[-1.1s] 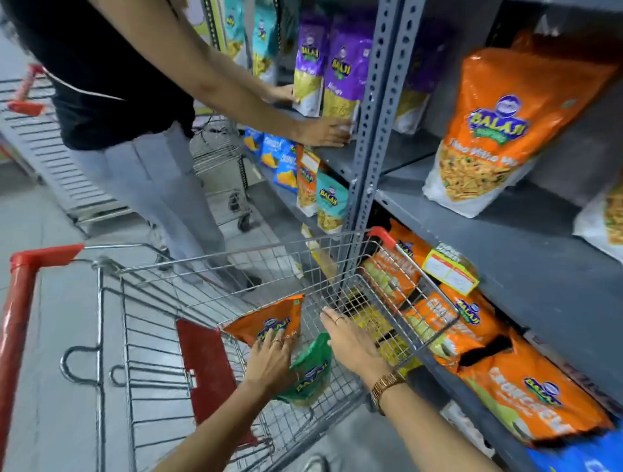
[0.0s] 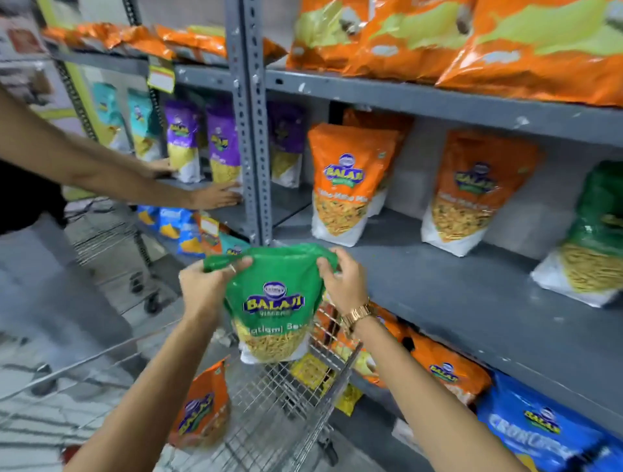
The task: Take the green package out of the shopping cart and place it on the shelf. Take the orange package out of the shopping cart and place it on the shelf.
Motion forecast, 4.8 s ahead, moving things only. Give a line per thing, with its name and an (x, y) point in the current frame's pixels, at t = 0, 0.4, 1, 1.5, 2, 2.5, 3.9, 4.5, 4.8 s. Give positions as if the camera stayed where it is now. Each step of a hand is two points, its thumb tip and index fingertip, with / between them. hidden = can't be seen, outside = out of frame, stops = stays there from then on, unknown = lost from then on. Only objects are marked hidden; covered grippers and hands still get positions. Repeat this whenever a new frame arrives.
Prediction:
green Balaji Ratlami Sev package: (274, 304) (415, 248) (595, 271) (622, 279) stops
orange Balaji Tikha Mitha Mix package: (200, 411) (200, 411) (200, 411) (200, 411) (200, 411) (200, 411) (229, 376) (354, 234) (417, 222)
left hand: (254, 258)/(244, 254) (410, 180)/(399, 175) (604, 196)/(589, 190) outside/(622, 198) (435, 228)/(444, 224) (245, 318)/(245, 310) (201, 346)/(194, 328) (340, 173)/(329, 150) (412, 155)/(398, 143)
right hand: (323, 253)/(328, 252) (501, 188)/(505, 193) outside outside (512, 252)/(507, 249) (304, 303)/(300, 297) (267, 333)/(267, 335) (419, 184)/(412, 185) (486, 173)/(483, 176)

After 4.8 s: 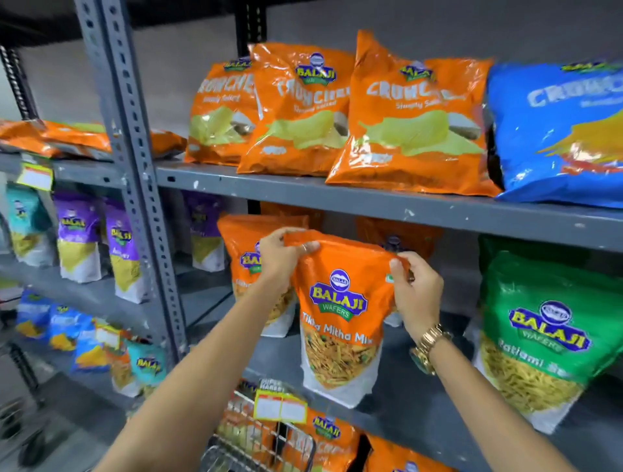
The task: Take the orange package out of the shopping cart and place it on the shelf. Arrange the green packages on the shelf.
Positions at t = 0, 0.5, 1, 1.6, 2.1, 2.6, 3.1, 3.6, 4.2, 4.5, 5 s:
orange Balaji Tikha Mitha Mix package: (340, 313) (375, 294) (374, 293) (373, 296) (372, 297) stops
left hand: (323, 242)/(308, 230) (352, 245)/(332, 234) (290, 301)/(258, 287) (288, 321)/(242, 294) (285, 325)/(244, 296) (298, 335)/(251, 305) (378, 372)/(342, 325) (511, 396)/(451, 340) (576, 419)/(493, 355) (583, 416)/(495, 365) (578, 416)/(494, 366)
right hand: (395, 257)/(393, 258) (411, 276)/(420, 274) (360, 347)/(387, 318) (366, 348)/(385, 322) (365, 350)/(384, 322) (390, 368)/(409, 326) (549, 410)/(534, 388) outside outside outside outside

